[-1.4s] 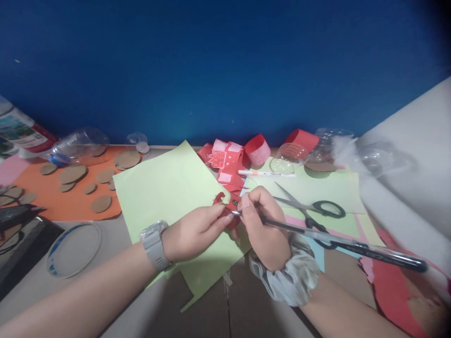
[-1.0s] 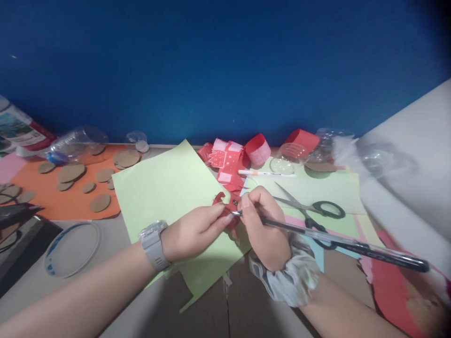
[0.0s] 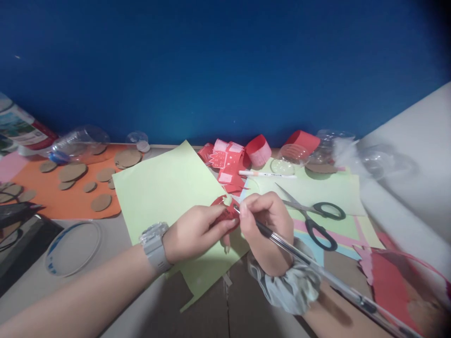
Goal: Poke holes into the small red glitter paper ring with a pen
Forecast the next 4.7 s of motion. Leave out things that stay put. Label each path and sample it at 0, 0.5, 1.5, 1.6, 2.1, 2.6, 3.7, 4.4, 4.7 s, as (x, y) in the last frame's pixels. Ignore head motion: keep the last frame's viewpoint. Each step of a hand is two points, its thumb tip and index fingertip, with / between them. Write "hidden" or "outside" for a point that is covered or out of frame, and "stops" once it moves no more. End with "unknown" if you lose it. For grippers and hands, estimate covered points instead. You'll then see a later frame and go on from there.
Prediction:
black pen: (321, 270) (330, 234) (325, 230) (324, 229) (326, 231) (330, 231) (326, 230) (318, 224) (321, 227)
small red glitter paper ring: (225, 211) (222, 220) stops
left hand: (235, 220)/(228, 234) (235, 230)/(223, 237) stops
right hand: (241, 208)/(249, 214) (240, 201)/(244, 219) (237, 201)/(246, 219) (239, 200)/(246, 219) (239, 201)/(247, 218) (239, 201)/(246, 219) (237, 202)/(245, 218) (239, 199)/(245, 218) (240, 200)/(247, 219)

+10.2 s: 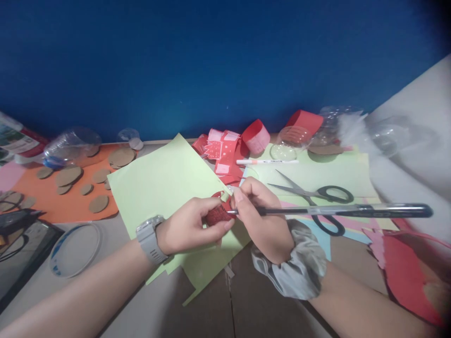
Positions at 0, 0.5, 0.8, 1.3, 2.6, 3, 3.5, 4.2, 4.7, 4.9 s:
black pen: (330, 210) (326, 206) (328, 204) (324, 199) (329, 206) (326, 207) (324, 203) (318, 192) (321, 197) (324, 202)

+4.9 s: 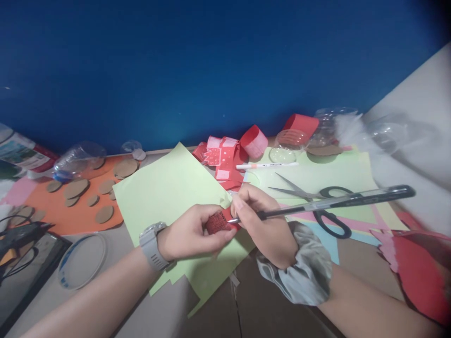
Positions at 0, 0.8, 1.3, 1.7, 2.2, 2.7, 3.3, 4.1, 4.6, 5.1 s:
black pen: (322, 205) (327, 213) (326, 211) (324, 206) (322, 204) (322, 205) (318, 205) (326, 209) stops

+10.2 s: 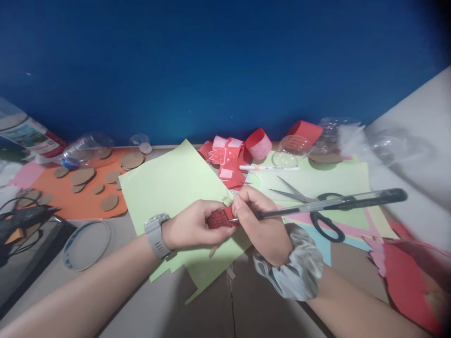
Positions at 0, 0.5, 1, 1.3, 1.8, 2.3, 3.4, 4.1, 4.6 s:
black pen: (319, 207) (321, 207) (322, 205) (320, 204) (320, 203) (321, 203) (314, 199) (321, 198) (317, 200)

